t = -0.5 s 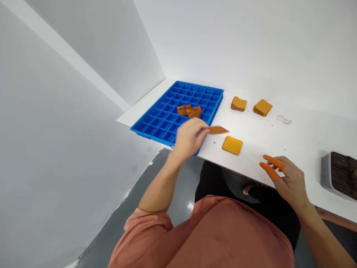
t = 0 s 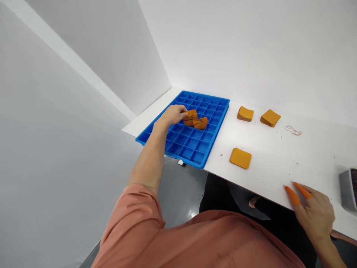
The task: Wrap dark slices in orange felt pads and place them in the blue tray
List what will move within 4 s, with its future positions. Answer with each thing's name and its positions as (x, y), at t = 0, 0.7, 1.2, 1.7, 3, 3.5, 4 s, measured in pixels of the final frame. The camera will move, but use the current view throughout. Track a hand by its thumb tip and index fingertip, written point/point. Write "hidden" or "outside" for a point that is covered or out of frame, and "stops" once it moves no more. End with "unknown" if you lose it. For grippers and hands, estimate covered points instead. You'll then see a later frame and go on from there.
orange felt pad: (240, 158) (240, 158) (240, 158) (240, 158) (241, 154) (238, 149) (258, 146)
dark slice: hidden hidden hidden hidden outside outside (346, 176)
left hand: (186, 114)/(187, 116) (191, 115)/(189, 116) (190, 117)/(187, 118) (205, 119)/(201, 111) (242, 158)/(237, 157) (236, 155)/(232, 156) (254, 149)/(247, 151)
right hand: (294, 192)/(295, 183) (289, 189)/(294, 185) (289, 189)/(292, 186) (287, 187)/(290, 184) outside outside (348, 182)/outside

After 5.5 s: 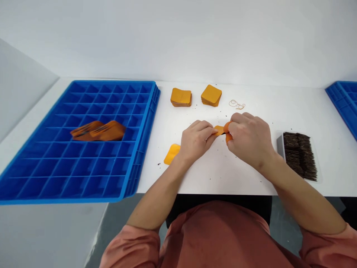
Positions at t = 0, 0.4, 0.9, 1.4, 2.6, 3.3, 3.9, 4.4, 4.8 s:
orange felt pad: (219, 130) (220, 126) (222, 125) (219, 124) (210, 130) (82, 120) (92, 122) stops
dark slice: (224, 133) (224, 120) (222, 124) (219, 121) hidden hidden hidden hidden hidden
left hand: (217, 131)/(215, 133) (215, 129)/(215, 130) (212, 127)/(214, 127) (209, 125)/(210, 126) (195, 132)/(200, 133) (63, 126)/(66, 120) (90, 127)/(84, 123) unknown
right hand: (233, 130)/(225, 133) (222, 128)/(223, 127) (226, 125)/(221, 122) (226, 125)/(224, 121) (228, 124)/(229, 121) (227, 129)/(230, 124) (225, 132)/(227, 128) stops

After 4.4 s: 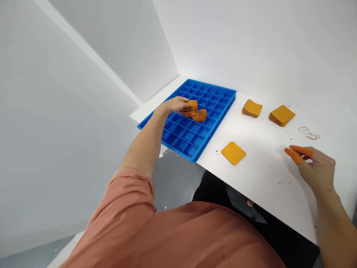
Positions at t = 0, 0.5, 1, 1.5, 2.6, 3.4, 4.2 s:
right hand: (288, 151)/(289, 149) (287, 152)/(289, 149) (286, 152)/(289, 151) (286, 152)/(288, 151) (286, 152)/(289, 151) (279, 159)/(278, 156) outside

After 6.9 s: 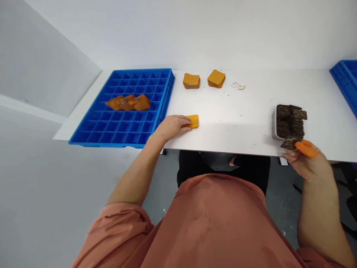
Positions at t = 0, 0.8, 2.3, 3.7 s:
orange felt pad: (192, 121) (192, 119) (211, 134) (217, 140)
dark slice: (291, 143) (262, 155) (214, 138) hidden
left hand: (190, 128)/(192, 126) (190, 125)/(189, 128) (209, 139)/(205, 143) (213, 142)/(212, 137)
right hand: (284, 141)/(294, 147) (266, 153)/(269, 152) (219, 138)/(219, 142) (223, 138)/(220, 139)

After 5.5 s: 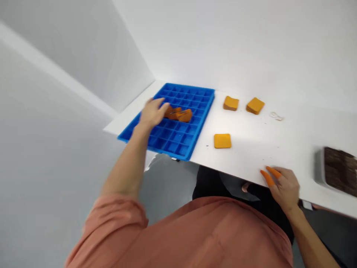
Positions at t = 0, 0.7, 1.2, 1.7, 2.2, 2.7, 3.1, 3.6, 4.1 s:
orange felt pad: (223, 141) (223, 141) (224, 137) (223, 136) (254, 156) (266, 165) (269, 167) (274, 172) (250, 172)
dark slice: hidden (349, 160) outside outside (331, 196) (305, 186) (292, 174) (292, 182) hidden
right hand: (264, 171)/(265, 167) (344, 159)/outside (353, 159)/outside outside (297, 182)/(304, 181) (278, 171)/(272, 174) (281, 176)/(279, 167) (282, 171)/(277, 170) (258, 172)/(253, 171)

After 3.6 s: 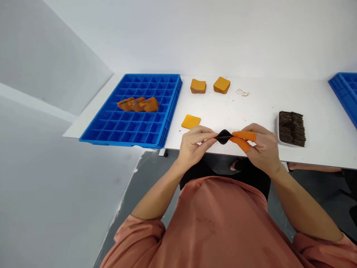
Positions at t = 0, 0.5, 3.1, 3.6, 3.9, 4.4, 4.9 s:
orange felt pad: (224, 137) (209, 143) hidden hidden hidden hidden hidden
dark slice: hidden hidden hidden hidden hidden (289, 120) (259, 137)
left hand: (216, 139)/(220, 136) (204, 143)/(207, 142) unknown
right hand: (234, 136)/(230, 136) (218, 143)/(213, 142) (252, 141)/(251, 139) (275, 129)/(278, 129) (281, 127)/(280, 126) (296, 119)/(294, 122) (264, 136)/(265, 138)

